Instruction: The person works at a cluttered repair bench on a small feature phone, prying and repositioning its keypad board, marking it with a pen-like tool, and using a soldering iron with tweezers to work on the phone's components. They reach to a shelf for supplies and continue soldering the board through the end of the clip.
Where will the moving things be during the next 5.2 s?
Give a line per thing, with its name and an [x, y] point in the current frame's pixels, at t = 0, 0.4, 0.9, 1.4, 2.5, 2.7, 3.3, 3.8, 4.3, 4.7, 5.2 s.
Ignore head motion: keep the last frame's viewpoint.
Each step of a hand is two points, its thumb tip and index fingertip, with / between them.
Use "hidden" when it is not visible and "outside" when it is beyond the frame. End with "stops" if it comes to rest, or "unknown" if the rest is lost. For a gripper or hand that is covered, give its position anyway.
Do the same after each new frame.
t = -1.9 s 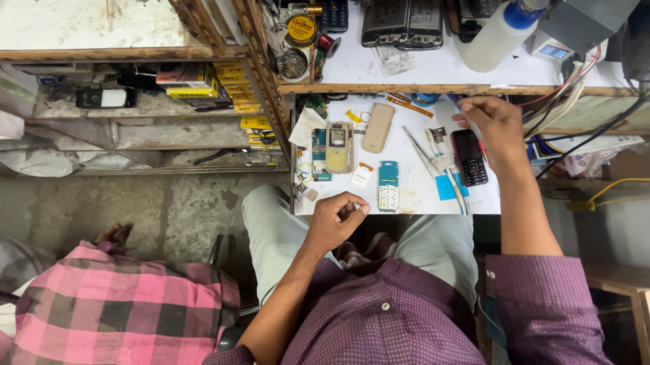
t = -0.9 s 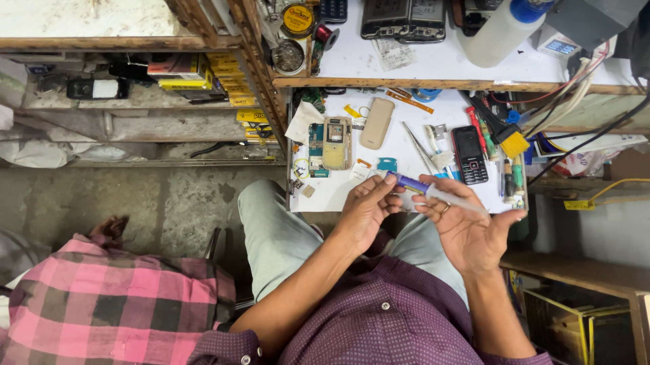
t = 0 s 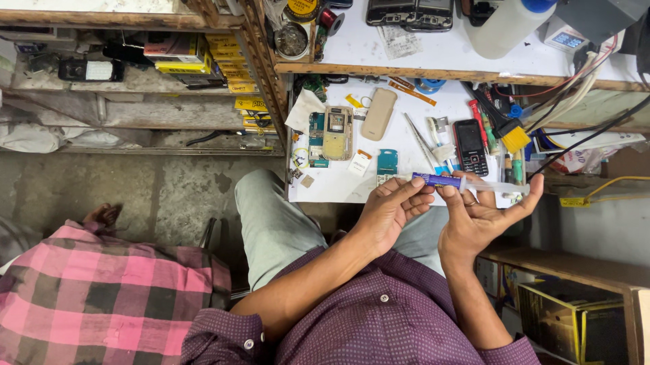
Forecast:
purple flux syringe: [464, 184] [488, 176] [446, 170] [441, 170] [440, 169] [440, 169] [442, 170] [444, 169] [446, 169] [448, 169] [452, 168]
left hand: [414, 182]/[420, 186] [408, 207]/[404, 199] [387, 208]/[382, 191] stops
right hand: [448, 188]/[532, 184] [480, 180]/[562, 179] [438, 175]/[499, 166] [433, 174]/[493, 160] [433, 174]/[487, 161] [433, 175]/[487, 161] [435, 175]/[488, 161] [437, 174]/[491, 160] [439, 174]/[492, 162] [441, 173]/[496, 162] [444, 173]/[499, 164]

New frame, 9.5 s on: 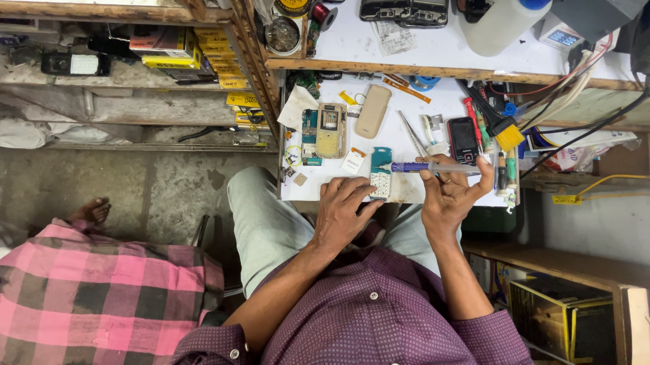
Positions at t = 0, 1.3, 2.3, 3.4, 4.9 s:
purple flux syringe: [432, 167] [509, 174] [442, 104] stops
small white scrap: hidden hidden hidden [377, 194] [456, 133]
left hand: [379, 205]/[372, 189] [380, 205]/[371, 188] [416, 204]/[415, 198] [369, 194]/[369, 190] [367, 189]/[358, 179]
right hand: [425, 172]/[475, 159] [492, 175]/[513, 171] [458, 153]/[438, 130] [390, 208]/[387, 189] [392, 195]/[391, 183]

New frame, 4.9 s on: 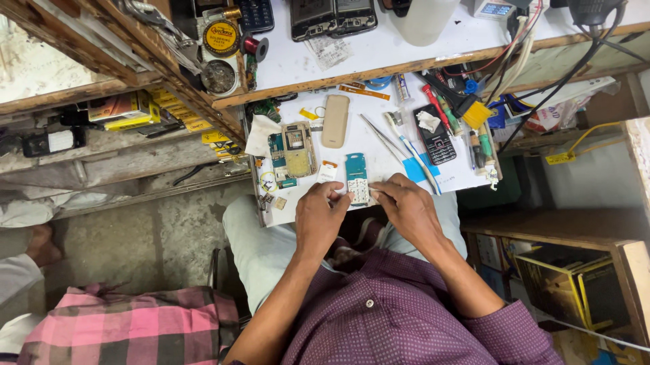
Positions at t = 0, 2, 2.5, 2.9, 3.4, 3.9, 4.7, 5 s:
yellow soldering iron: hidden hidden hidden hidden outside [551, 113] [459, 162] [466, 160]
left hand: [350, 196]/[340, 187] [346, 171]/[342, 165] unknown

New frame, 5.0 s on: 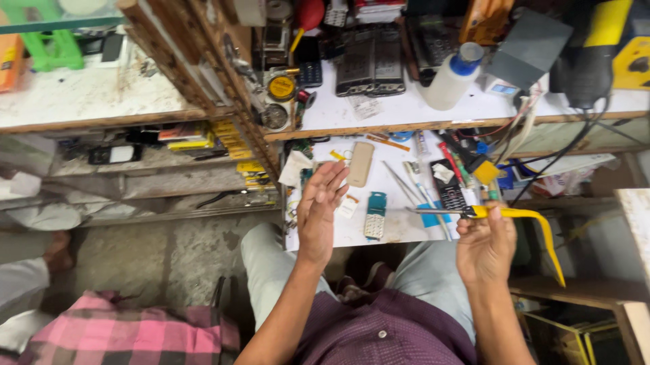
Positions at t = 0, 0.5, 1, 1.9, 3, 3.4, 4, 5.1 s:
yellow soldering iron: [479, 212] [495, 211] [486, 209] [498, 222] [499, 219] [496, 206] [491, 205] [497, 211]
white work drawer: [392, 189] [392, 189] [392, 189] [392, 189] [392, 189] [390, 190] [392, 203] [393, 212]
white tissue paper: [295, 168] [295, 168] [298, 163] [303, 174] [309, 236] stops
left hand: [322, 193]/[329, 165] [297, 196]/[304, 205] [296, 177]/[295, 158] [292, 168]/[288, 166] [302, 190]/[294, 175] [296, 233]/[290, 224] [298, 256]/[305, 255] [284, 262]/[262, 243]
right hand: [500, 210]/[492, 206] [510, 206]/[494, 202] [508, 203]/[497, 202] [518, 219]/[506, 217] [523, 216]/[512, 215] [518, 206]/[511, 204] [512, 207]/[509, 204] [518, 213]/[515, 212]

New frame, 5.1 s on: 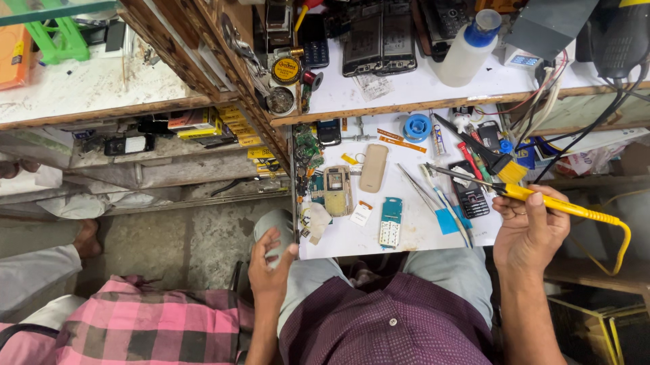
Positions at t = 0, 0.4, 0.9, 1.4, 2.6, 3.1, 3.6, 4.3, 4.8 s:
yellow soldering iron: [516, 193] [516, 194] [519, 196] [509, 195] [506, 199] [506, 201] [507, 204] [497, 221] [499, 221]
left hand: [295, 248]/[273, 229] [313, 172]/[311, 156] [334, 159]/[336, 145] [334, 159]/[335, 141] [341, 159]/[343, 151] [343, 153]/[332, 154] [435, 39]/outside outside outside
right hand: [538, 194]/[535, 193] [540, 198]/[538, 193] [535, 198]/[536, 189] [526, 198]/[525, 188] [529, 201]/[520, 195] [529, 200]/[520, 199] [531, 202]/[521, 197] [502, 196]/[501, 195] [518, 209]/[511, 202]

